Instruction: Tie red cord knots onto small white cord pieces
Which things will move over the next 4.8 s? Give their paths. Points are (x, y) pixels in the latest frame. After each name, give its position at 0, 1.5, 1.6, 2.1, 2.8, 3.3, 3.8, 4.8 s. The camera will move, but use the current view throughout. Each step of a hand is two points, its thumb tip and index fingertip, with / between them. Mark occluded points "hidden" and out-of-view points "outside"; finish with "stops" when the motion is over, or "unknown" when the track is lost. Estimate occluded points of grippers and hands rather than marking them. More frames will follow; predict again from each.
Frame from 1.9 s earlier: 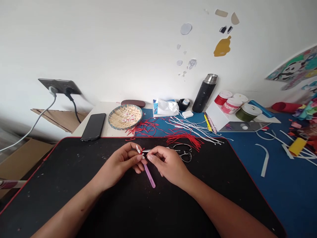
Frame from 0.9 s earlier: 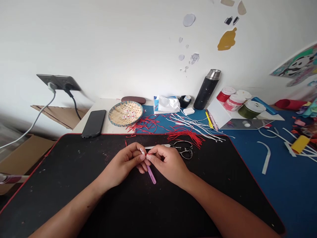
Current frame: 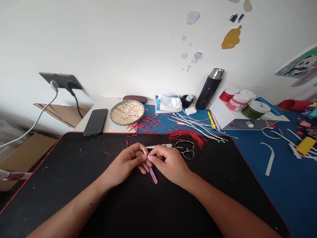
left hand: (151, 154)/(147, 156) (150, 155)/(146, 161) (149, 156)/(146, 162) (150, 151)/(147, 155) (148, 152)/(147, 154) (150, 153)/(148, 155) (147, 149)/(145, 149) (151, 155)/(154, 151)
right hand: (150, 157)/(149, 161) (148, 156)/(149, 160) (149, 157)/(149, 161) (148, 152)/(150, 156) (148, 153)/(148, 162) (148, 153)/(150, 162) (149, 150)/(151, 157) (150, 151)/(150, 154)

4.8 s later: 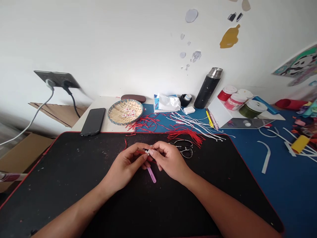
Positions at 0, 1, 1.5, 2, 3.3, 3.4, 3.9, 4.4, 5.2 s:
left hand: (150, 154)/(152, 150) (151, 155)/(150, 152) (151, 155)/(149, 151) (151, 155)/(149, 152) (149, 152)/(146, 152) (149, 151)/(146, 151) (149, 151)/(146, 152) (149, 152)/(145, 152) (147, 150)/(147, 149)

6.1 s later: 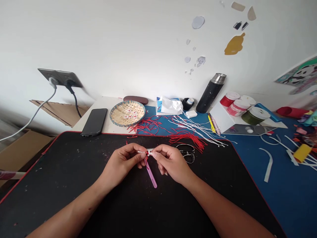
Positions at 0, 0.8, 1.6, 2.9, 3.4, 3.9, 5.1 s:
left hand: (149, 154)/(148, 154) (147, 153)/(147, 152) (151, 156)/(149, 158) (151, 157)/(147, 163) (151, 156)/(148, 162) (150, 155)/(147, 160) (152, 158)/(149, 158)

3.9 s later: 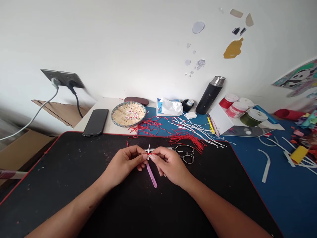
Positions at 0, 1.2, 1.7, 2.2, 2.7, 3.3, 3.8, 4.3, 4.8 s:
right hand: (150, 156)/(150, 159) (150, 155)/(151, 158) (153, 150)/(152, 155) (151, 154)/(152, 158) (150, 155)/(151, 156) (150, 155)/(152, 159) (149, 157)/(151, 161) stops

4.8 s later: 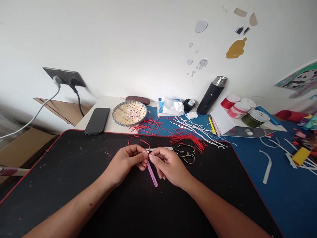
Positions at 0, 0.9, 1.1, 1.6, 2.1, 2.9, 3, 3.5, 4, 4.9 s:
small white cord piece with red cord knot: (149, 153) (150, 153) (150, 154) (150, 154) (149, 155) (149, 156) (149, 156) (149, 159) (150, 160) (151, 157)
left hand: (151, 153)/(149, 158) (152, 153)/(150, 156) (151, 153)/(148, 158) (149, 153)/(151, 151) (150, 154)/(150, 156) (149, 155)/(147, 156) (149, 155)/(147, 156) (149, 161)/(147, 161) (151, 160)/(148, 162) (151, 155)/(146, 158)

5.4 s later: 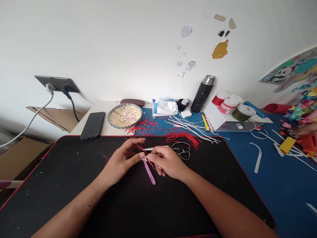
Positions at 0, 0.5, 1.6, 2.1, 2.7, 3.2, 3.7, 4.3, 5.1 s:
small white cord piece with red cord knot: (146, 158) (146, 160) (146, 154) (147, 151) (146, 151) (147, 152) (145, 156) (145, 158) (144, 151)
left hand: (146, 153)/(146, 142) (149, 159)/(146, 161) (149, 155)/(146, 160) (150, 155)/(147, 157) (148, 152)/(146, 158) (149, 152)/(146, 155) (149, 155)/(146, 161) (150, 156)/(145, 162) (148, 154)/(144, 155)

